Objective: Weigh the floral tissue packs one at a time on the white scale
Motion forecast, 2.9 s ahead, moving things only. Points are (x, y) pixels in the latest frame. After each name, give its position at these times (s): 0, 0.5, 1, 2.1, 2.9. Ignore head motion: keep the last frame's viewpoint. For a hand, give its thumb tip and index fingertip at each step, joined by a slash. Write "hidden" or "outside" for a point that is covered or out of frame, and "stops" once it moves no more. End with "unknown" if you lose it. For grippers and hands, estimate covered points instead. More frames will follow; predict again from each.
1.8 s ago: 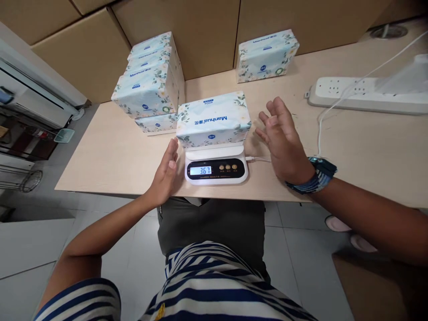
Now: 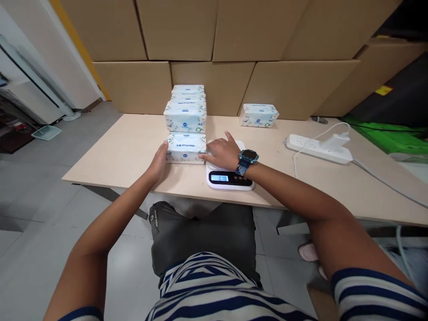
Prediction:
floral tissue pack: (258, 115) (259, 110) (254, 92) (230, 148) (235, 149)
left hand: (165, 137)/(177, 136) (261, 97)/(250, 100) (244, 76)/(256, 76) (218, 168)/(204, 140) (232, 165)/(211, 137)
right hand: (198, 155)/(206, 155) (267, 105)/(272, 100) (291, 81)/(266, 88) (260, 154)/(258, 138) (267, 146)/(258, 134)

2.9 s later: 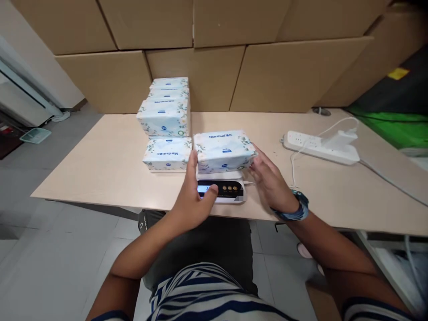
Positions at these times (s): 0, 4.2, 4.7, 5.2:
floral tissue pack: (223, 152) (157, 134) stops
right hand: (256, 152)/(247, 135) (230, 122)/(216, 126) (230, 123)/(216, 127) unknown

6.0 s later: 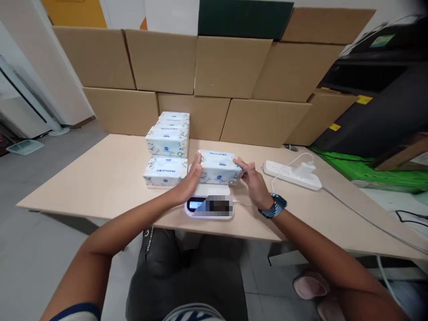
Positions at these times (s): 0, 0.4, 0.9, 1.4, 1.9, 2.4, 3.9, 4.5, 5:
floral tissue pack: (165, 171) (165, 171) (162, 179) (167, 175) (163, 163) stops
floral tissue pack: (219, 167) (218, 167) (216, 170) (213, 170) (212, 169) (215, 167) (216, 167) (219, 163) (234, 151)
left hand: (202, 161)/(201, 150) (190, 175)/(193, 157) (147, 168)/(145, 162) (153, 163)/(153, 161) (172, 172)/(173, 153) (207, 182)/(202, 161) (202, 165)/(196, 150) (204, 179)/(204, 142) (235, 155)/(228, 141)
right hand: (250, 160)/(230, 158) (232, 178)/(235, 159) (226, 185)/(231, 165) (226, 183)/(231, 167) (227, 182)/(230, 167) (238, 180)/(245, 156) (242, 183)/(242, 159) (226, 191)/(251, 157) (242, 158)/(239, 147)

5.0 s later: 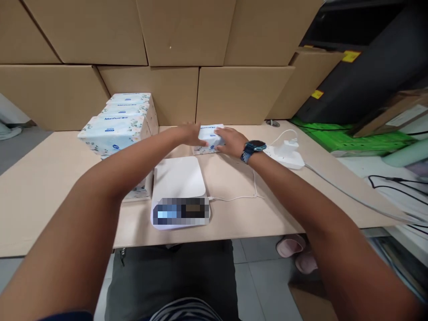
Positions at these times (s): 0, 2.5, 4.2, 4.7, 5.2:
floral tissue pack: (139, 187) (139, 187) (193, 166) (190, 166) (179, 164)
floral tissue pack: (209, 138) (202, 130) (213, 124) stops
left hand: (210, 144)/(201, 127) (153, 223)/(137, 227) unknown
right hand: (218, 145)/(215, 132) (199, 130)/(200, 122) (197, 190)/(208, 152) (200, 194)/(211, 153) (210, 189)/(219, 148)

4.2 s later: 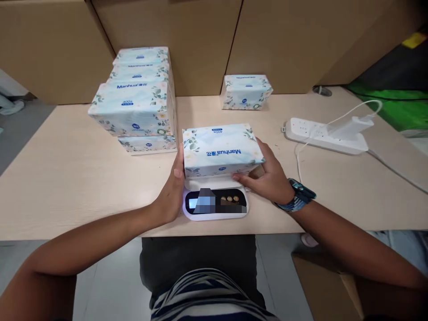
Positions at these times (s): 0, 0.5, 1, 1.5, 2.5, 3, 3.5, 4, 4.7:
right hand: (229, 178)/(245, 133) (235, 183)/(254, 134) (253, 180)/(264, 128) (286, 169)/(267, 130) (281, 165)/(257, 133) (276, 166)/(256, 130) (280, 160)/(258, 137) (282, 159)/(256, 134) (282, 159)/(255, 135)

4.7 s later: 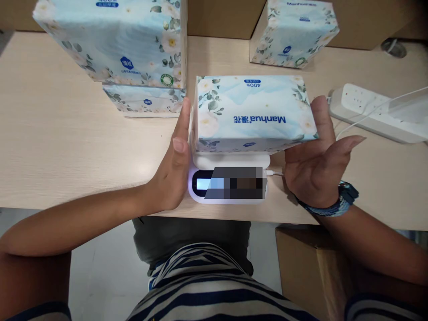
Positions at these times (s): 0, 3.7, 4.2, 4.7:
floral tissue pack: (253, 113) outside outside outside
left hand: (172, 142)/(190, 92) outside unknown
right hand: (362, 135)/(314, 93) outside outside (248, 61)/(272, 10)

